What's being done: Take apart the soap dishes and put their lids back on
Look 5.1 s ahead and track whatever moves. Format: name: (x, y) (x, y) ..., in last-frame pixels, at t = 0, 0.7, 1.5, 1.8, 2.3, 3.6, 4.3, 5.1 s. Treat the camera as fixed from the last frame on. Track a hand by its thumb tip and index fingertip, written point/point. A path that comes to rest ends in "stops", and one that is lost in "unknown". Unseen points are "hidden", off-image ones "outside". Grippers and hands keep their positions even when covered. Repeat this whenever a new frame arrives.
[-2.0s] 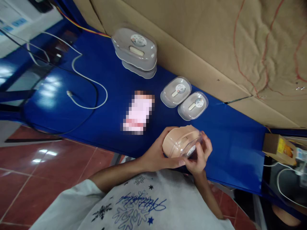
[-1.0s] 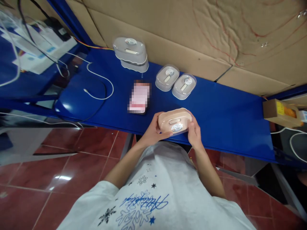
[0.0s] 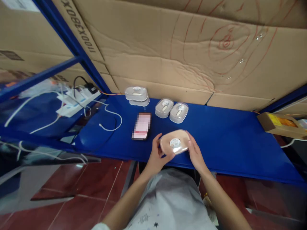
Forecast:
peach soap dish tray: (175, 142) (198, 116) (204, 116) stops
clear lid of peach soap dish: (175, 142) (199, 115) (205, 114) stops
grey soap dish tray: (164, 109) (164, 109) (176, 138) (177, 142) (174, 147) (175, 130) (174, 130) (163, 139)
clear lid of grey soap dish: (165, 107) (165, 107) (176, 135) (176, 140) (179, 127) (171, 116) stops
cream base of grey soap dish: hidden hidden hidden hidden (174, 146) (169, 151) (159, 156) (164, 142)
left hand: (175, 154)/(162, 134) (170, 130)/(174, 121) (176, 144)/(177, 133) (175, 153)/(177, 134) (170, 160)/(164, 135) (172, 167)/(166, 141) (141, 151)/(153, 146) (153, 140)/(159, 137)
right hand: (188, 140)/(186, 132) (209, 112)/(209, 109) (183, 141)/(179, 125) (182, 149)/(177, 136) (184, 134)/(183, 124) (182, 168)/(173, 148) (181, 139)/(175, 134) (177, 144)/(170, 132)

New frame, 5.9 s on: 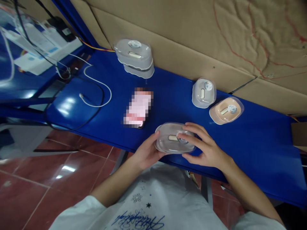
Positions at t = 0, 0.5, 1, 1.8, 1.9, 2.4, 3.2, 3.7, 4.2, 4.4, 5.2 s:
grey soap dish tray: (174, 139) (172, 139) (171, 141) (170, 139) (170, 139) (172, 137) (174, 137) (176, 95) (178, 94) stops
clear lid of grey soap dish: (176, 137) (174, 138) (173, 141) (172, 138) (173, 139) (174, 137) (175, 135) (178, 94) (180, 92) stops
grey soap dish tray: (203, 94) (203, 94) (203, 94) (203, 94) (203, 94) (203, 94) (203, 94) (203, 94) (205, 98) (202, 110) (173, 148)
clear lid of grey soap dish: (205, 91) (205, 91) (205, 91) (205, 91) (205, 91) (205, 91) (205, 91) (205, 91) (206, 96) (203, 109) (202, 110)
left hand: (160, 129)/(170, 130) (161, 132)/(172, 133) (158, 135)/(172, 134) (160, 139)/(169, 128) (158, 136)/(170, 130) (162, 136)/(169, 127) (154, 126)/(170, 127) (159, 125)/(169, 119) (164, 129)/(175, 129) (167, 134)/(175, 132) (157, 135)/(174, 137)
right hand: (183, 153)/(179, 136) (180, 154)/(176, 139) (177, 157)/(170, 146) (175, 155)/(172, 143) (175, 154)/(171, 145) (191, 147)/(185, 120) (189, 151)/(185, 123) (174, 109)/(181, 93) (193, 104)/(204, 96) (194, 117)/(201, 109) (197, 124)/(197, 112)

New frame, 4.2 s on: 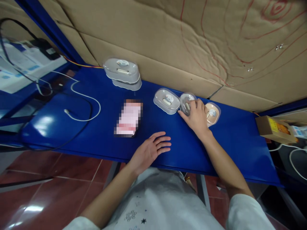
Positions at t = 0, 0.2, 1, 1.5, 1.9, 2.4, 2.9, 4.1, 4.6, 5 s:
grey soap dish tray: (188, 103) (186, 114) (165, 152) (168, 145) (169, 146) (187, 119) (187, 119) (187, 119) (169, 137) (167, 141)
clear lid of grey soap dish: (189, 102) (187, 113) (187, 114) (192, 104) stops
cream base of grey soap dish: hidden hidden (165, 151) (162, 152) (160, 156) (164, 151) (175, 134) (168, 144) (164, 144) (168, 140)
left hand: (155, 134)/(165, 133) (158, 138)/(166, 136) (150, 141)/(166, 141) (150, 142)/(165, 138) (149, 141)/(164, 138) (151, 144)/(155, 137) (148, 149)/(152, 147) (159, 131)/(170, 133) (156, 126)/(169, 129) (161, 135)/(164, 131)
right hand: (179, 109)/(187, 102) (181, 121)/(186, 113) (185, 127)/(183, 116) (168, 162)/(166, 140) (170, 161)/(168, 142) (173, 145)/(174, 127) (172, 146)/(168, 135) (180, 142)/(178, 127) (177, 148)/(170, 143) (190, 122)/(187, 109)

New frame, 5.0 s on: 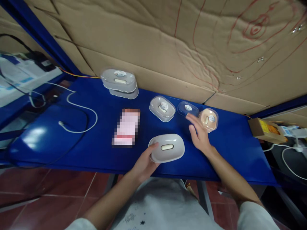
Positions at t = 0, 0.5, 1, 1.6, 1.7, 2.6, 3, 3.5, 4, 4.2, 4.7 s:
grey soap dish tray: (162, 109) (162, 109) (162, 109) (162, 109) (162, 109) (161, 152) (157, 154) (164, 144) (165, 126) (168, 127) (168, 127)
clear lid of grey soap dish: (163, 107) (163, 107) (163, 107) (163, 107) (163, 107) (162, 142) (168, 115) (168, 109) stops
cream base of grey soap dish: hidden hidden hidden hidden hidden (161, 152) (157, 153) (156, 158) (163, 151) (162, 152) (161, 157)
grey soap dish tray: (166, 148) (170, 150) (168, 150) (184, 124) (184, 120) (188, 111) stops
clear lid of grey soap dish: (188, 109) (186, 125) (170, 147) (185, 123) (185, 119) (189, 109) stops
left hand: (160, 142)/(163, 139) (159, 142)/(165, 141) (159, 143)/(166, 140) (163, 147)/(164, 134) (163, 146)/(165, 135) (144, 140)/(161, 140) (140, 146)/(154, 143) (143, 145)/(153, 140) (154, 158)/(158, 143) (152, 158)/(156, 144) (145, 151)/(151, 144)
right hand: (188, 128)/(184, 116) (182, 133)/(184, 118) (170, 163)/(164, 145) (181, 136)/(181, 119) (182, 127)/(185, 111) (169, 161)/(163, 136) (169, 128)/(168, 112) (166, 155)/(161, 137) (169, 136)/(165, 123) (164, 169)/(158, 152) (164, 180)/(155, 172)

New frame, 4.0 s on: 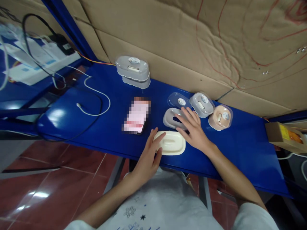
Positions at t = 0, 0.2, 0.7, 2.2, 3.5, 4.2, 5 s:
peach soap dish tray: (220, 118) (220, 118) (220, 118) (220, 118) (220, 118) (220, 118) (225, 131)
clear lid of peach soap dish: (222, 116) (222, 116) (222, 116) (222, 116) (222, 116) (222, 116) (227, 130)
grey soap dish tray: (175, 119) (178, 119) (178, 119) (167, 141) (167, 144) (171, 124) (178, 108)
clear lid of grey soap dish: (179, 102) (179, 102) (179, 102) (178, 113) (169, 143) (173, 122) (179, 106)
left hand: (161, 148)/(166, 134) (159, 148)/(164, 135) (153, 140)/(158, 134) (157, 137)/(160, 131) (164, 153)/(164, 133) (160, 142)/(159, 127) (166, 148)/(172, 142)
right hand: (177, 129)/(174, 115) (169, 160)/(165, 144) (169, 170)/(161, 162) (175, 124)/(177, 108) (175, 157)/(167, 143) (173, 135)/(171, 119) (215, 137)/(229, 126)

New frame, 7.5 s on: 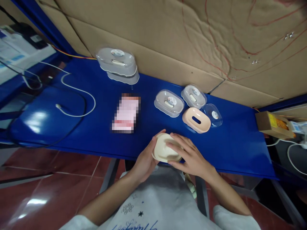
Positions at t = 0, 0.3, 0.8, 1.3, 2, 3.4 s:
peach soap dish tray: (196, 120) (196, 120) (196, 120) (194, 122) (172, 145) (170, 145)
clear lid of peach soap dish: (213, 115) (213, 115) (213, 115) (213, 115) (213, 115) (171, 143)
cream base of peach soap dish: (167, 148) (172, 148) (178, 143) (170, 149) (172, 144) (171, 144)
left hand: (155, 135)/(164, 131) (161, 142)/(160, 128) (156, 140)/(159, 132) (159, 133)/(172, 135) (160, 134)/(172, 131) (157, 130)/(179, 136)
right hand: (170, 161)/(165, 144) (173, 160)/(171, 142) (176, 156)/(175, 143) (194, 133)/(189, 123) (194, 138)/(191, 125) (180, 161)/(179, 146)

